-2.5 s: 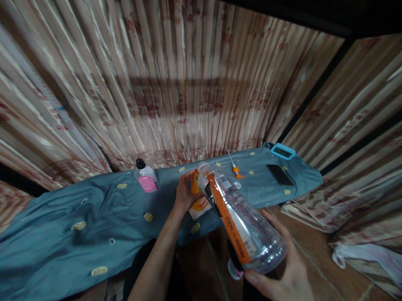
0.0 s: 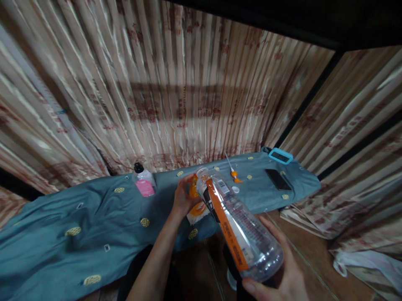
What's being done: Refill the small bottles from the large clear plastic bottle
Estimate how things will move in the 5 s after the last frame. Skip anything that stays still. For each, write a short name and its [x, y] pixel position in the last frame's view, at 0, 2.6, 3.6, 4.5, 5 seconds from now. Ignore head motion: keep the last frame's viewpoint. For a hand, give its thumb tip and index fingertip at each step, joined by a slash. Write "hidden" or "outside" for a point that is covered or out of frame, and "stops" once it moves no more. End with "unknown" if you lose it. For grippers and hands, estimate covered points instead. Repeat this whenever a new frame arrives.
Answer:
small orange bottle: [193, 188] [195, 202] [194, 188] stops
left hand: [201, 195]/[193, 177] [190, 181]/[186, 172] [207, 193]/[187, 174] [209, 196]/[186, 174] [209, 196]/[186, 173]
right hand: [244, 273]/[261, 220] [242, 263]/[255, 218] unknown

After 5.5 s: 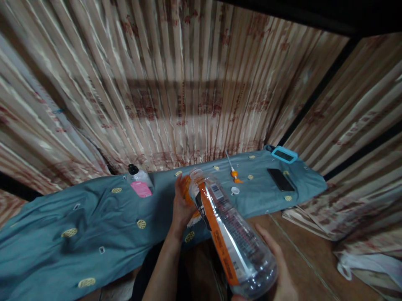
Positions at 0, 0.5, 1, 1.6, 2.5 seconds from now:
left hand: [204, 198]/[181, 175] [199, 193]/[187, 178] [202, 195]/[190, 179] stops

